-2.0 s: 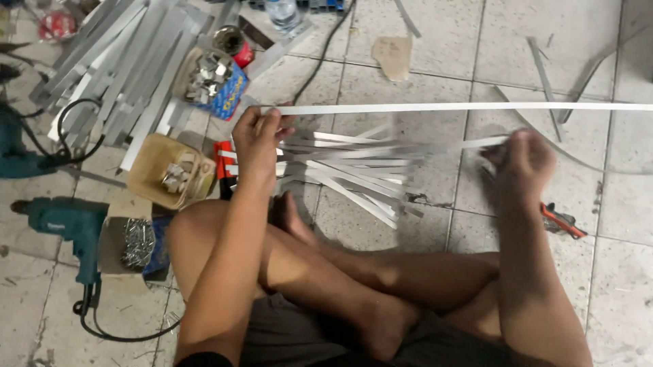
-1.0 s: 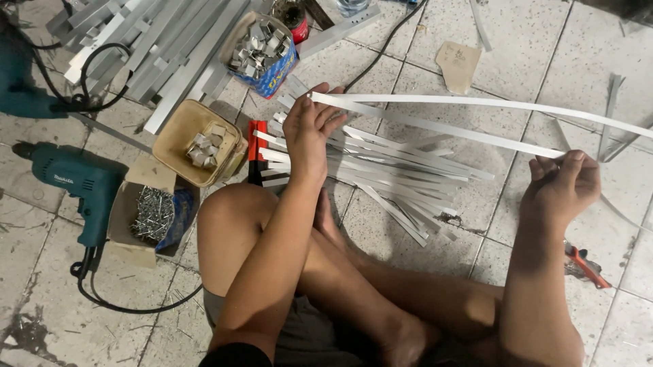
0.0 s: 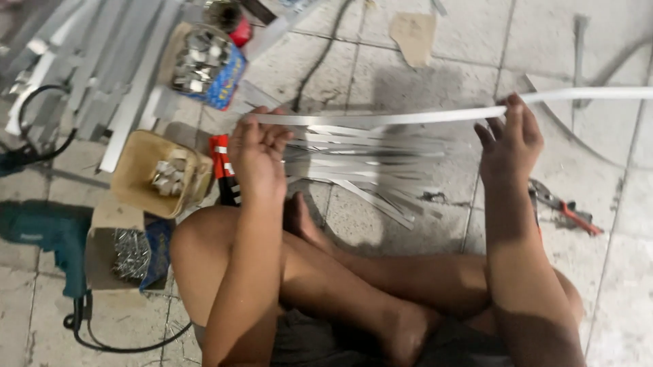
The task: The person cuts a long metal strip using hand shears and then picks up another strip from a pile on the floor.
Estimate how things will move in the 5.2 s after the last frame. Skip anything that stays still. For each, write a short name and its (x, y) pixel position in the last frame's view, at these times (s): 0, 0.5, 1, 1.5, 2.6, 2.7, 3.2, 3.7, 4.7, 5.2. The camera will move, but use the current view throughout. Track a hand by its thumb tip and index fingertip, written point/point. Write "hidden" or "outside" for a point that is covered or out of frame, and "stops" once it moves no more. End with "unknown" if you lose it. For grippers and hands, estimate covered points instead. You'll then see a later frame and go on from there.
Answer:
long silver metal strip: (459, 114) (484, 112) (569, 126) (541, 122) (447, 122) (447, 123) (456, 125) (482, 123) stops
left hand: (253, 117)/(264, 113) (250, 114)/(260, 106) (232, 108)/(234, 109) (243, 120)/(227, 115) (250, 115)/(233, 109) (250, 115)/(234, 110) (248, 116)/(232, 110) (242, 117)/(228, 114) (237, 120)/(224, 116) (272, 117)/(253, 119)
right hand: (516, 102)/(506, 100) (518, 108)/(515, 101) (543, 121)/(546, 112) (514, 123)/(521, 110) (516, 120)/(527, 118) (515, 121)/(528, 118) (513, 123)/(527, 124) (516, 120)/(528, 113) (507, 125)/(522, 114) (495, 125)/(509, 115)

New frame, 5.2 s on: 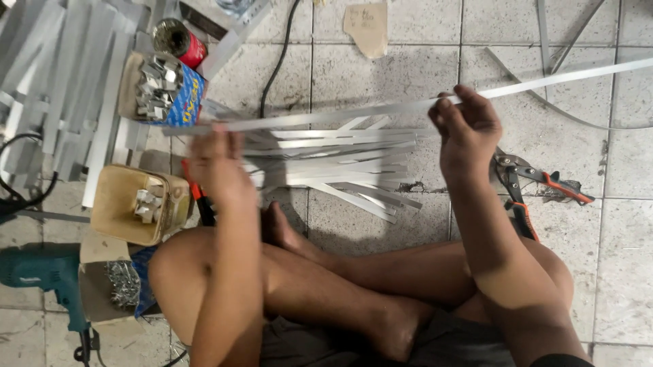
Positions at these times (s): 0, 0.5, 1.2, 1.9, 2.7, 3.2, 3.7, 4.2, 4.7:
long silver metal strip: (423, 104) (458, 95) (420, 101) (412, 99) (404, 106) (372, 117) (322, 118) (314, 119) (327, 112)
short silver metal strip: (311, 117) (276, 129) (263, 126) (243, 126) (251, 127) (249, 134) (247, 127) (248, 126) (265, 118)
orange and black hand shears: (522, 176) (522, 176) (522, 176) (438, 181) (508, 165) stops
left hand: (216, 128)/(199, 132) (404, 105)/(398, 102) (383, 105)/(386, 108) (379, 102)/(388, 109) (384, 108)/(383, 109) (353, 111)/(362, 112) (120, 143)/(151, 133) (110, 142)/(138, 136) (117, 128)/(100, 127)
right hand: (443, 101)/(454, 88) (416, 105)/(432, 92) (518, 221)/(581, 151) (442, 235)/(430, 203) (459, 162)/(477, 135) (406, 112)/(410, 117) (386, 113)/(392, 115) (389, 113)/(394, 115) (402, 103)/(409, 105)

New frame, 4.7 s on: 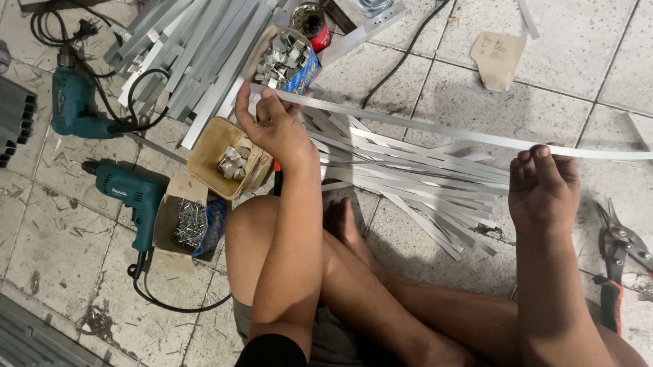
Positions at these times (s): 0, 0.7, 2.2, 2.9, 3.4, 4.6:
long silver metal strip: (464, 135) (486, 140) (518, 151) (530, 161) (521, 159) (493, 148)
short silver metal strip: (396, 121) (398, 123) (391, 127) (366, 133) (363, 135) (350, 128)
orange and black hand shears: (616, 250) (616, 250) (616, 250) (616, 250) (616, 250) (481, 229)
left hand: (264, 92)/(249, 87) (269, 96)/(253, 90) (265, 98)/(249, 95) (491, 152)/(486, 144) (482, 153)/(478, 149) (468, 143)/(451, 163)
right hand: (539, 148)/(547, 153) (539, 153)/(547, 154) (538, 155)/(542, 158) (513, 156)/(518, 165) (497, 162)/(500, 168) (451, 286)/(449, 266)

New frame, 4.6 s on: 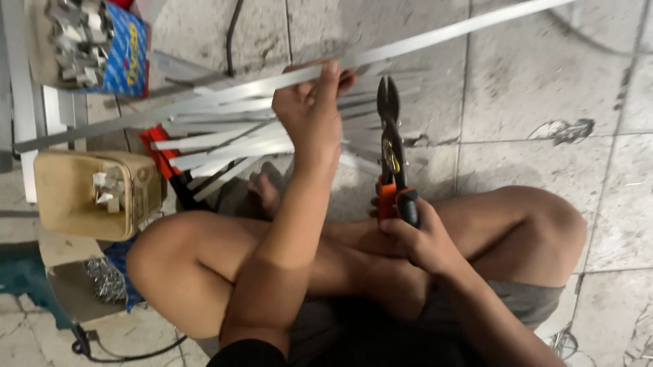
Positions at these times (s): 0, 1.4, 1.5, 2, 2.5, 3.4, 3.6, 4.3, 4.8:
long silver metal strip: (367, 57) (354, 77) (354, 79) (453, 9) (453, 9) outside outside (432, 70) (386, 28)
short silver metal strip: (184, 106) (192, 127) (195, 126) (256, 81) (288, 101) (349, 88) (373, 69) (401, 87) (391, 51)
orange and black hand shears: (393, 151) (381, 133) (382, 134) (520, 96) (515, 111) stops
left hand: (336, 64)/(329, 96) (343, 78)/(346, 79) (343, 77)/(347, 79) (388, 90)/(388, 91) (395, 100)/(394, 108) (363, 18)/(364, 20) (307, 36)/(315, 31) (266, 121)/(280, 119) (219, 82)/(226, 72)
right hand: (386, 220)/(380, 198) (379, 198)/(379, 173) (382, 197)/(381, 175) (524, 147)/(551, 113) (390, 117)/(394, 96) (420, 93)/(416, 83) (482, 35)/(483, 40) (571, 19)/(561, 27) (542, 24)/(548, 42)

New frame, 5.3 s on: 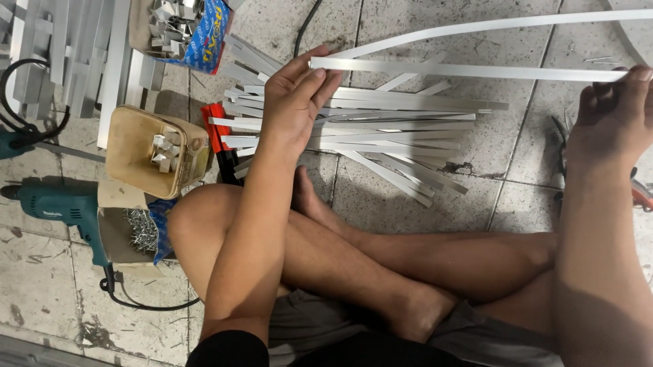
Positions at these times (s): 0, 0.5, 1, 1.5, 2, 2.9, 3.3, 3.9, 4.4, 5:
long silver metal strip: (490, 24) (487, 29) (539, 51) (575, 74) outside outside (534, 89) (521, 96) (532, 94) (570, 97)
short silver metal strip: (474, 71) (467, 73) (458, 71) (448, 83) (511, 91) (464, 86) (466, 79) (460, 87) (460, 84) (443, 77)
left hand: (327, 73)/(328, 51) (318, 69)/(323, 53) (308, 68)/(317, 63) (306, 94)/(306, 83) (326, 73)/(327, 68) (323, 75)/(315, 72) (320, 64)/(308, 57) (312, 67)/(301, 65) (310, 65)/(303, 60) (291, 60)/(284, 53)
right hand: (647, 69)/(631, 75) (640, 69)/(628, 74) (615, 67)/(611, 52) (602, 80)/(605, 83) outside (640, 104)/(629, 118) (628, 98)/(622, 117) (618, 104)/(622, 121) (615, 105)/(622, 123) (605, 103)/(607, 113)

